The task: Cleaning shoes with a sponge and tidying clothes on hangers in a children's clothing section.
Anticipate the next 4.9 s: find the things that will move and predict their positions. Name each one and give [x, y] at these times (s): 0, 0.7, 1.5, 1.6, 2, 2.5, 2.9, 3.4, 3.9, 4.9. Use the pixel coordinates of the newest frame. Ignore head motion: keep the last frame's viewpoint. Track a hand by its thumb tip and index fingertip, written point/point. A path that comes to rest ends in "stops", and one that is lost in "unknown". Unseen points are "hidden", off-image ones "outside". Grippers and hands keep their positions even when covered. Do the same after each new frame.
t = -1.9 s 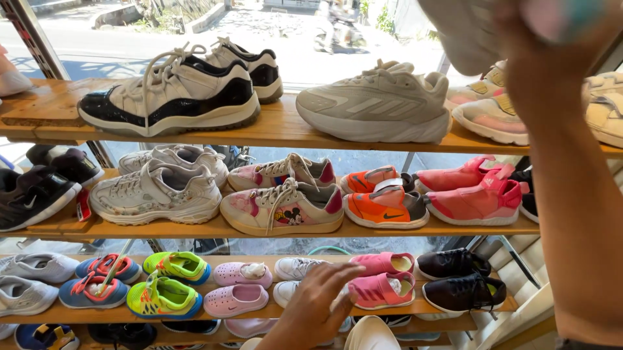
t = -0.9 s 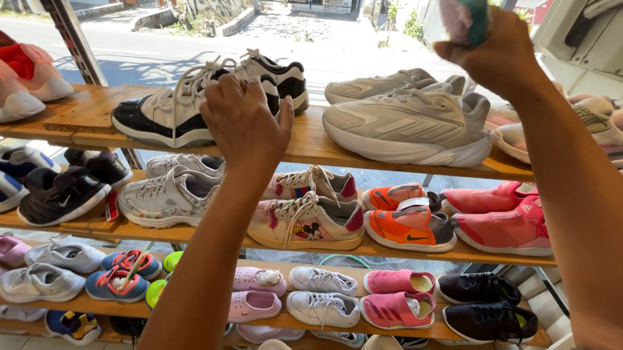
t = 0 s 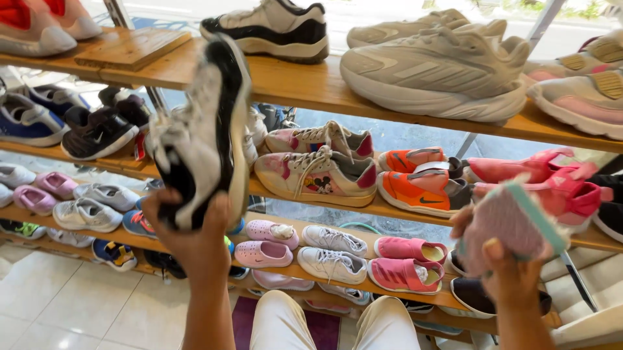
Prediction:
pink and teal sponge: [508, 226] [337, 331] [377, 278] [396, 260] [390, 253] [386, 256] [383, 247] [354, 279] [377, 259] [334, 296]
black and white sneaker: [204, 141] [331, 292] [328, 302] [337, 300] [348, 298] [344, 315] [338, 313] [332, 318] [334, 312] [327, 316]
left hand: [222, 200]/[182, 202] [315, 339]/[292, 315] [322, 340]/[301, 317] [327, 338]/[305, 314] [343, 347]/[327, 323] [312, 328]/[336, 323] [308, 332]/[326, 312] [311, 336]/[321, 311] [321, 343]/[318, 306] [318, 325]/[317, 302]
right hand: [485, 242]/[484, 200] [359, 313]/[348, 302] [387, 291]/[377, 268] [402, 279]/[400, 258] [383, 263]/[373, 260] [384, 267]/[378, 260] [388, 267]/[384, 241] [375, 276]/[361, 256] [379, 278]/[368, 255] [346, 312]/[339, 285]

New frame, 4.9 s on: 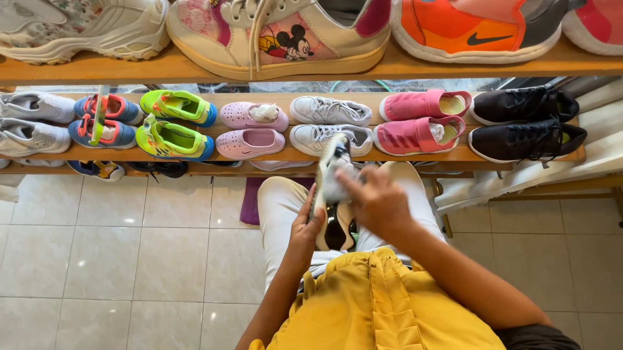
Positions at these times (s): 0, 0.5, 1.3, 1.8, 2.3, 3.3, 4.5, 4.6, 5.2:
pink and teal sponge: [339, 182] [347, 222] [377, 174] [401, 134] [354, 180] [331, 213] [332, 224] [354, 195] [377, 147]
black and white sneaker: [333, 199] [321, 177] [329, 197] [335, 205] [342, 218] [336, 182] [332, 186] [329, 187] [334, 204]
left hand: [325, 213]/[320, 188] [288, 195]/[322, 186] [295, 211]/[335, 212] [295, 217]/[323, 217] [313, 228]/[327, 208] [337, 227]/[282, 194] [336, 231]/[287, 199] [330, 227]/[285, 198] [304, 225]/[314, 204]
right hand: [354, 196]/[343, 170] [353, 222]/[341, 215] [385, 177]/[382, 155] [415, 155]/[402, 125] [386, 176]/[365, 155] [360, 201]/[340, 187] [355, 213]/[335, 199] [363, 199]/[348, 186] [387, 166]/[377, 138]

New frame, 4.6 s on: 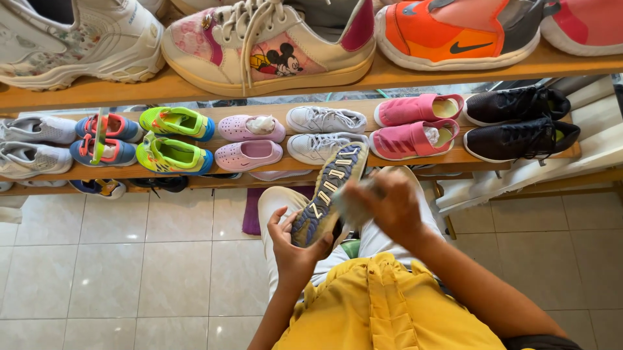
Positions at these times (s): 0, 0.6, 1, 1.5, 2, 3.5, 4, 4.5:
pink and teal sponge: [353, 203] [373, 154] [362, 185] [344, 234] [317, 220] outside outside outside
black and white sneaker: [328, 196] [334, 212] [316, 197] [279, 204] [180, 146] outside outside outside
left hand: [331, 236]/[285, 208] [305, 234]/[315, 214] [282, 223]/[304, 208] [285, 236]/[276, 190] [257, 218]/[211, 148] outside outside outside
right hand: [362, 206]/[346, 194] [384, 173]/[372, 146] [365, 241]/[349, 217] [337, 252]/[343, 209] [308, 217]/[298, 184] outside outside outside

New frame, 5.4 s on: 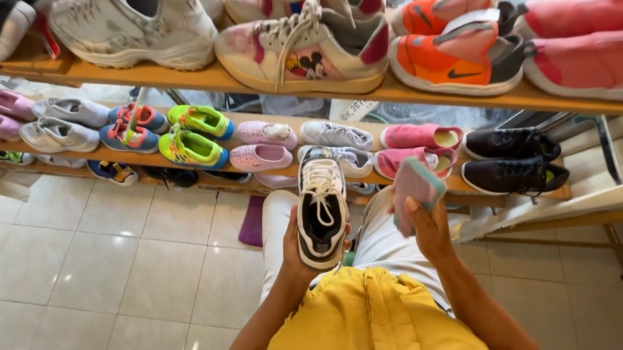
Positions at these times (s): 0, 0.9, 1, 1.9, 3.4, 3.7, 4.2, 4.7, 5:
pink and teal sponge: [417, 191] [376, 188] [359, 216] [365, 181] [310, 235] [333, 234] [380, 166] [364, 188] [364, 202]
black and white sneaker: [321, 206] [327, 226] [328, 222] [334, 234] [315, 197] [313, 206] [320, 216] [323, 217] [328, 216]
left hand: [293, 207]/[334, 202] [301, 227]/[344, 233] [301, 225]/[345, 232] [307, 230]/[333, 229] [296, 204]/[324, 206] [299, 216]/[322, 212] [307, 212]/[347, 218] [302, 217]/[345, 225] [306, 211]/[349, 221]
right hand: [407, 208]/[396, 192] [393, 187]/[382, 161] [364, 212]/[362, 198] [393, 178]/[376, 152] [329, 247]/[304, 227] [335, 238]/[335, 223] [386, 189]/[380, 161] [368, 201]/[366, 177] [371, 205]/[364, 181]

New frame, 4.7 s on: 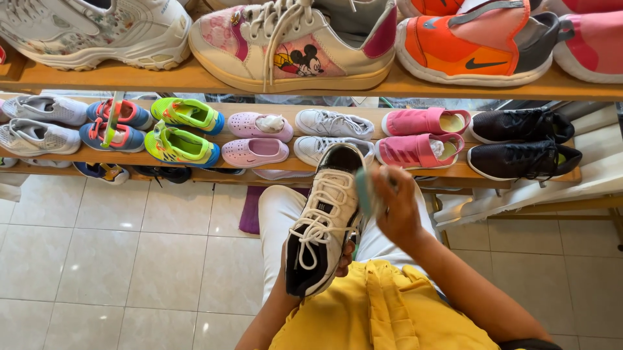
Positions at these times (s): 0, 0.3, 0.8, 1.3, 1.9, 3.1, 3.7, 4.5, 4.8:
pink and teal sponge: [368, 192] [368, 207] [383, 215] [427, 210] [460, 232] [455, 248] [503, 255] [493, 263] [461, 268]
black and white sneaker: [324, 222] [330, 220] [346, 217] [368, 223] [421, 239] [424, 257] [417, 253] [411, 251] [412, 251]
left hand: [302, 225]/[348, 232] [306, 217]/[352, 227] [325, 216]/[354, 218] [351, 215]/[375, 223] [422, 237]/[429, 219] [426, 256]/[421, 253] [397, 231]/[403, 234] [381, 228]/[385, 228] [379, 226]/[388, 228]
right hand: [372, 204]/[370, 182] [375, 208]/[368, 186] [360, 228]/[366, 204] [396, 232]/[401, 212] [435, 242]/[444, 224] [440, 248]/[462, 233] [498, 247]/[515, 245] [484, 270]/[506, 257] [441, 273]/[445, 261]

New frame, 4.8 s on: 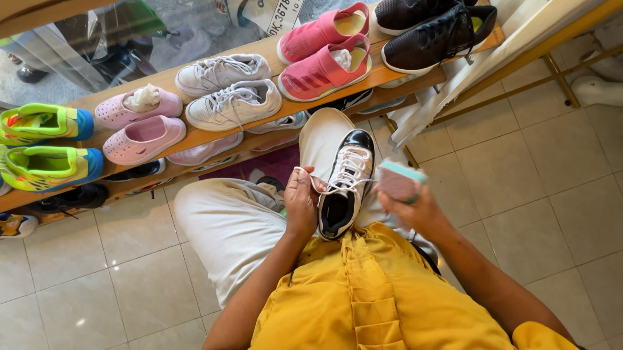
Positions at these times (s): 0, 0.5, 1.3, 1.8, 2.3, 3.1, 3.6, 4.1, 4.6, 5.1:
pink and teal sponge: [400, 182] [376, 170] [390, 168] [391, 174] [378, 168] [366, 167] [366, 171] [363, 170] [351, 191] [378, 170]
left hand: [302, 172]/[313, 170] [335, 191]/[339, 188] [333, 191]/[339, 191] [327, 189]/[334, 191] [350, 185]/[352, 186] [352, 187]/[350, 186] [349, 183]/[349, 186] [342, 181]/[348, 189] [337, 181]/[319, 152] [357, 197]/[347, 189]
right hand: [381, 196]/[383, 181] [360, 177]/[360, 172] [369, 185]/[368, 179] [370, 190]/[372, 181] [359, 184]/[353, 171] [349, 180]/[350, 160] [350, 183]/[353, 162] [345, 185]/[349, 165] [352, 196]/[353, 180] [363, 191]/[360, 176]

